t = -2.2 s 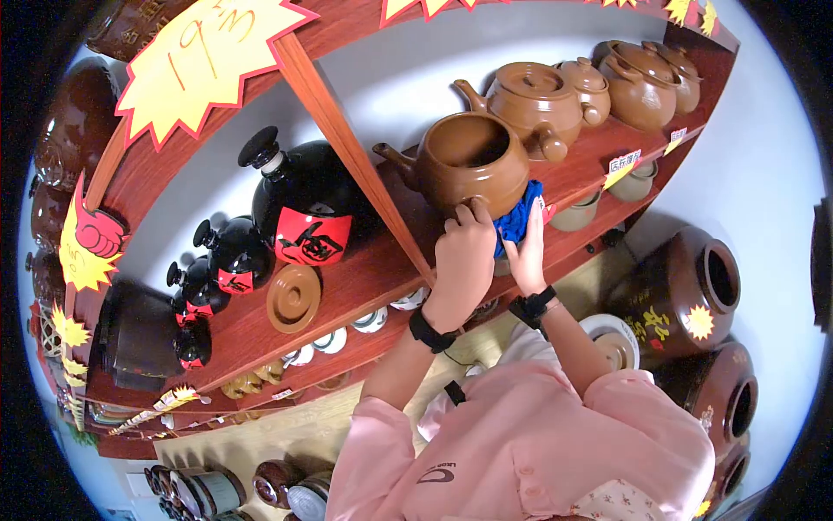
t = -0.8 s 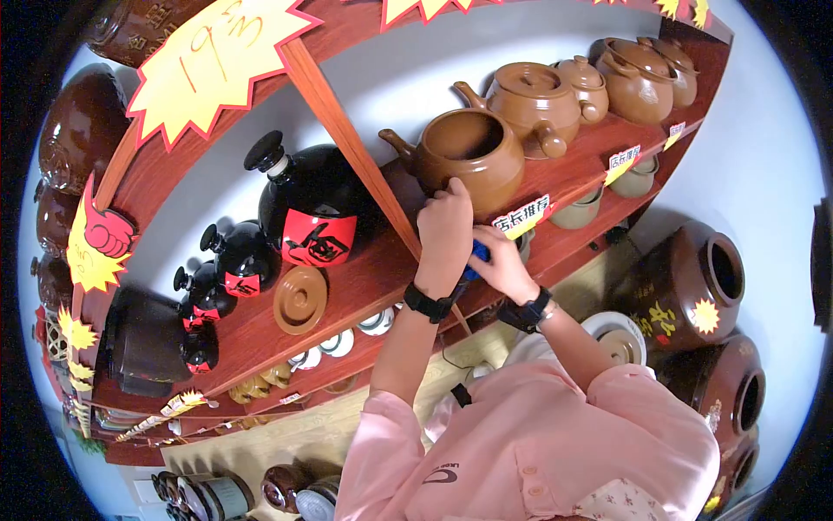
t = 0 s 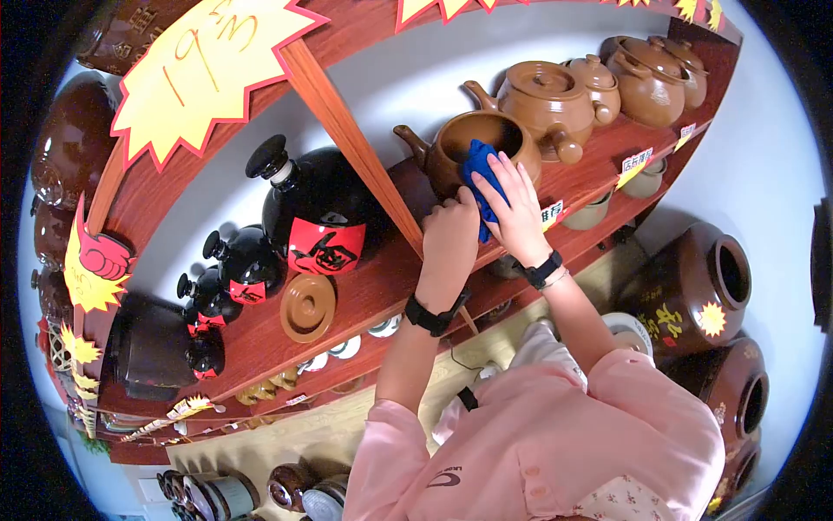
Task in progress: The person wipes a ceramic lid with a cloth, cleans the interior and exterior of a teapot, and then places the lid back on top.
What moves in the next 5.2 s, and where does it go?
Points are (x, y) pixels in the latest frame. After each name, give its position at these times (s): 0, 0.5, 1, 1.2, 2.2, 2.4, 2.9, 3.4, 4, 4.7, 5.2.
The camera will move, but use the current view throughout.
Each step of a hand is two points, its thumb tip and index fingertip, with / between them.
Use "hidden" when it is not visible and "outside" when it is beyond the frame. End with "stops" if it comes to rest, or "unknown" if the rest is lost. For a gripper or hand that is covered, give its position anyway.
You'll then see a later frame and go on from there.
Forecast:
blue cloth: (483, 180) (501, 185) (514, 191) (526, 201) (512, 168) (513, 169) (537, 182) (542, 187) (521, 150) (532, 214) (532, 217)
left hand: (461, 215)/(458, 203) (463, 210)/(460, 209) (461, 214)/(459, 205) (466, 208)/(462, 209) (465, 213)/(461, 209) (464, 212)/(460, 209) (468, 205)/(461, 209) (470, 206)/(463, 210) (467, 208)/(462, 210) (466, 220)/(461, 203) (480, 221)/(463, 216)
right hand: (486, 214)/(475, 174) (495, 205)/(504, 170) (504, 215)/(523, 181) (514, 217)/(544, 184) (496, 212)/(498, 171) (497, 209)/(500, 171) (526, 203)/(538, 170) (536, 205)/(543, 176) (516, 170)/(515, 144) (542, 189)/(543, 174) (544, 186)/(542, 173)

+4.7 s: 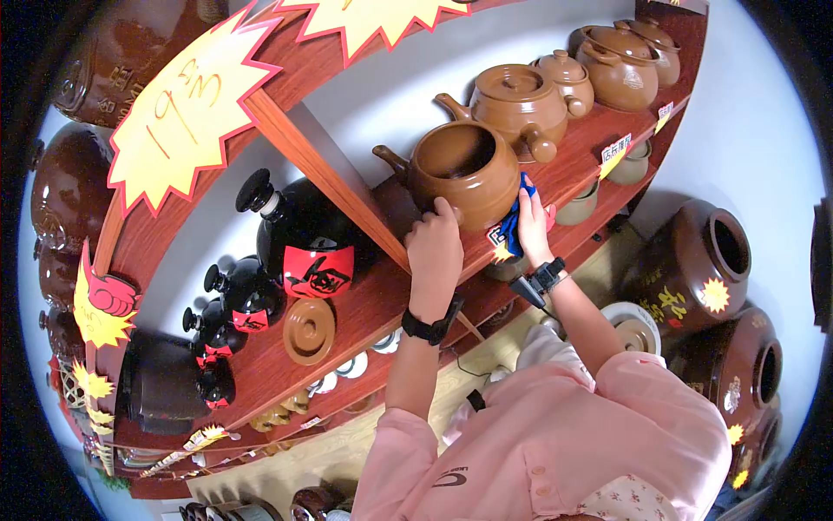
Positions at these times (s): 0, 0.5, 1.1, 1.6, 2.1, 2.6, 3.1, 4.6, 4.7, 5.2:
brown ceramic teapot with side handle: (463, 173) (464, 175) (464, 173) (465, 187) (473, 195) (474, 199) (480, 203) stops
blue cloth: (515, 216) (516, 219) (519, 218) (522, 223) (527, 234) (529, 238) (532, 243) (539, 241) (541, 234) (547, 206)
left hand: (448, 230)/(441, 215) (462, 230)/(446, 227) (460, 232)/(446, 236) (467, 256)/(453, 261) (472, 268)/(455, 269) (479, 274)/(457, 274) (474, 274)/(452, 272) (474, 276)/(454, 277) stops
right hand: (522, 190)/(522, 176) (523, 187)/(520, 175) (529, 180)/(518, 174) (532, 178)/(513, 176) (536, 179)/(515, 175) (538, 184)/(524, 175) (548, 193)/(533, 180) (540, 191)/(525, 183) (536, 187)/(521, 182) (551, 183)/(534, 170)

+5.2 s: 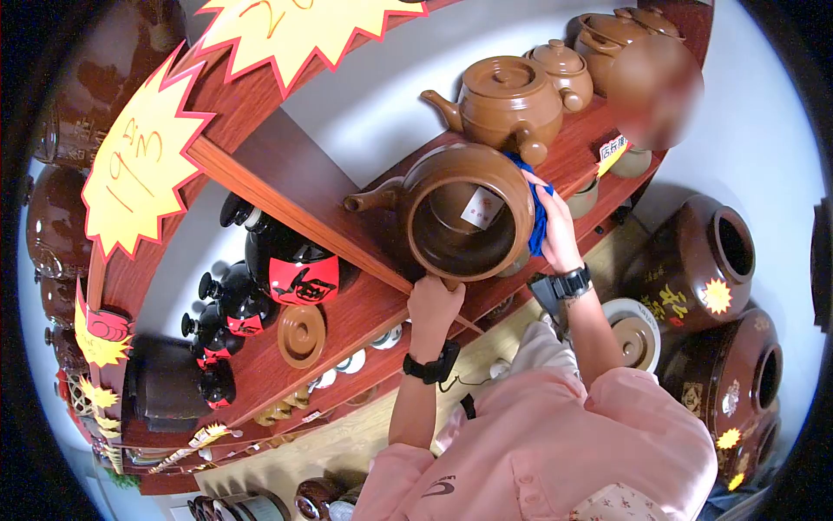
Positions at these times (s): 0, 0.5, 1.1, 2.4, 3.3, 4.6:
blue cloth: (536, 212) (507, 186) (533, 200) (540, 208) (571, 202) (432, 150)
right hand: (540, 187)/(523, 173) (511, 222)/(499, 192) (532, 221)/(534, 188) (546, 206)/(537, 188) (591, 236)/(561, 177) (454, 160)/(436, 149)

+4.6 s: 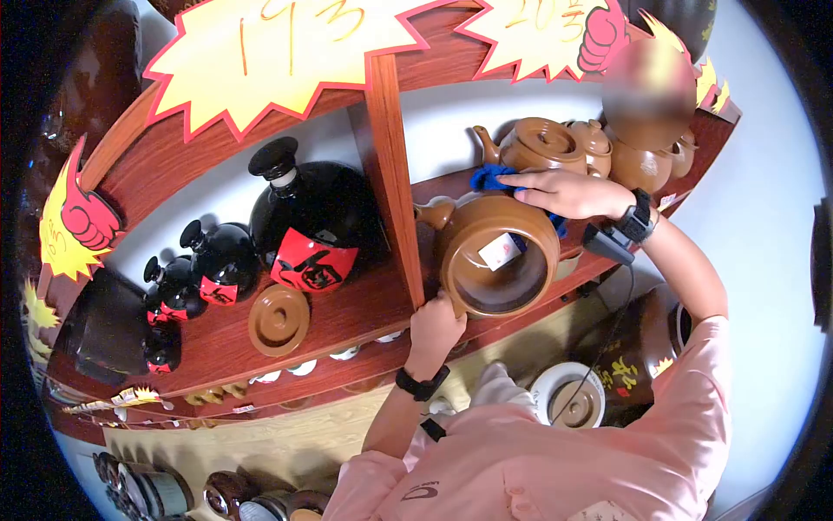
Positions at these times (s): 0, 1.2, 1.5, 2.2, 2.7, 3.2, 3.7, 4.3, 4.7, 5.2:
brown ceramic teapot with side handle: (498, 254) (499, 258) (498, 258) (498, 257) (492, 248) (490, 239) (488, 224) (482, 218) stops
blue cloth: (498, 181) (464, 199) (459, 214) (482, 180) (520, 197) (514, 175) (506, 158) (488, 153) (488, 152) (497, 156)
left hand: (461, 311)/(446, 306) (462, 314)/(446, 310) (462, 314)/(446, 310) (461, 315)/(446, 311) (464, 309)/(450, 308) (471, 307)/(451, 300) (481, 290)/(458, 290) (476, 279)/(464, 279) (487, 272)/(465, 274) (486, 273)/(465, 271)
right hand: (519, 197)/(499, 181) (510, 213)/(483, 209) (501, 237)/(472, 236) (510, 195)/(489, 190) (539, 245)/(521, 202) (537, 218)/(518, 179) (525, 190)/(505, 159) (507, 176)/(487, 150) (503, 171)/(485, 148) (504, 168)/(494, 149)

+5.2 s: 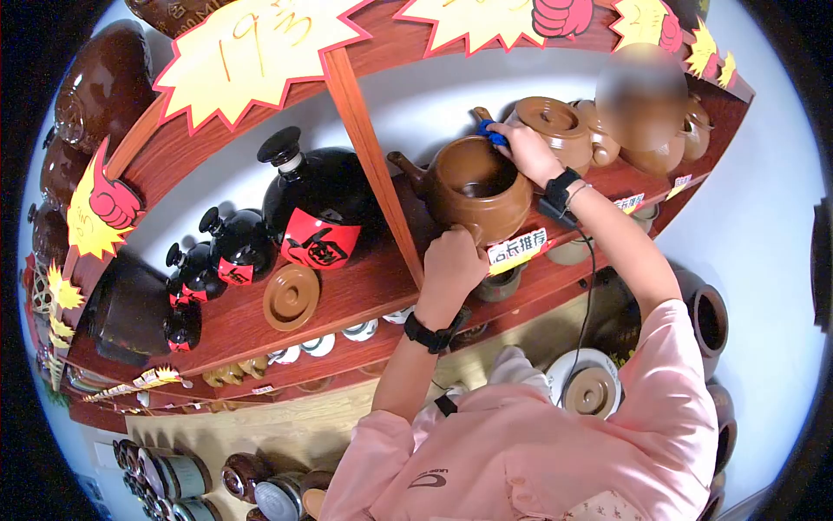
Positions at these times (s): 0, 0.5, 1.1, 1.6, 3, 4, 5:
blue cloth: (493, 134) (500, 136) (507, 187) (509, 233) (500, 212) (538, 211) (546, 269)
left hand: (482, 248)/(462, 246) (478, 245)/(462, 243) (484, 234)/(460, 228) (480, 230)/(463, 224) (491, 223)/(484, 203) (441, 205)/(428, 198) (450, 243)/(429, 221)
right hand: (501, 146)/(490, 127) (507, 152)/(497, 130) (523, 211)/(513, 184) (507, 257)/(518, 228) (485, 263)/(493, 221) (541, 264)/(547, 223) (557, 262)/(561, 245)

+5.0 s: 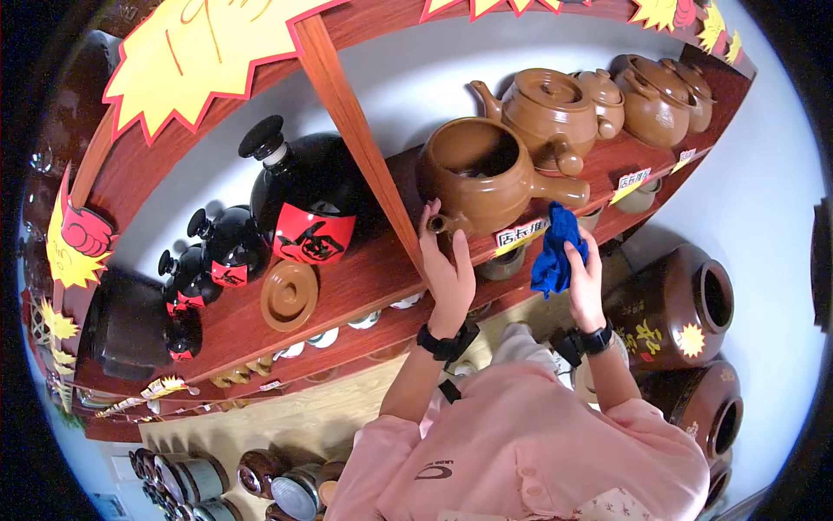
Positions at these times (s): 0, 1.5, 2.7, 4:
blue cloth: (557, 251) (476, 240) (437, 244) (502, 213)
left hand: (455, 230)/(430, 207) (457, 267)/(444, 246) (451, 284)/(442, 273) (468, 222)/(462, 217)
right hand: (568, 244)/(571, 225) (467, 271)/(481, 243) (446, 223)/(431, 205) (478, 252)/(478, 214)

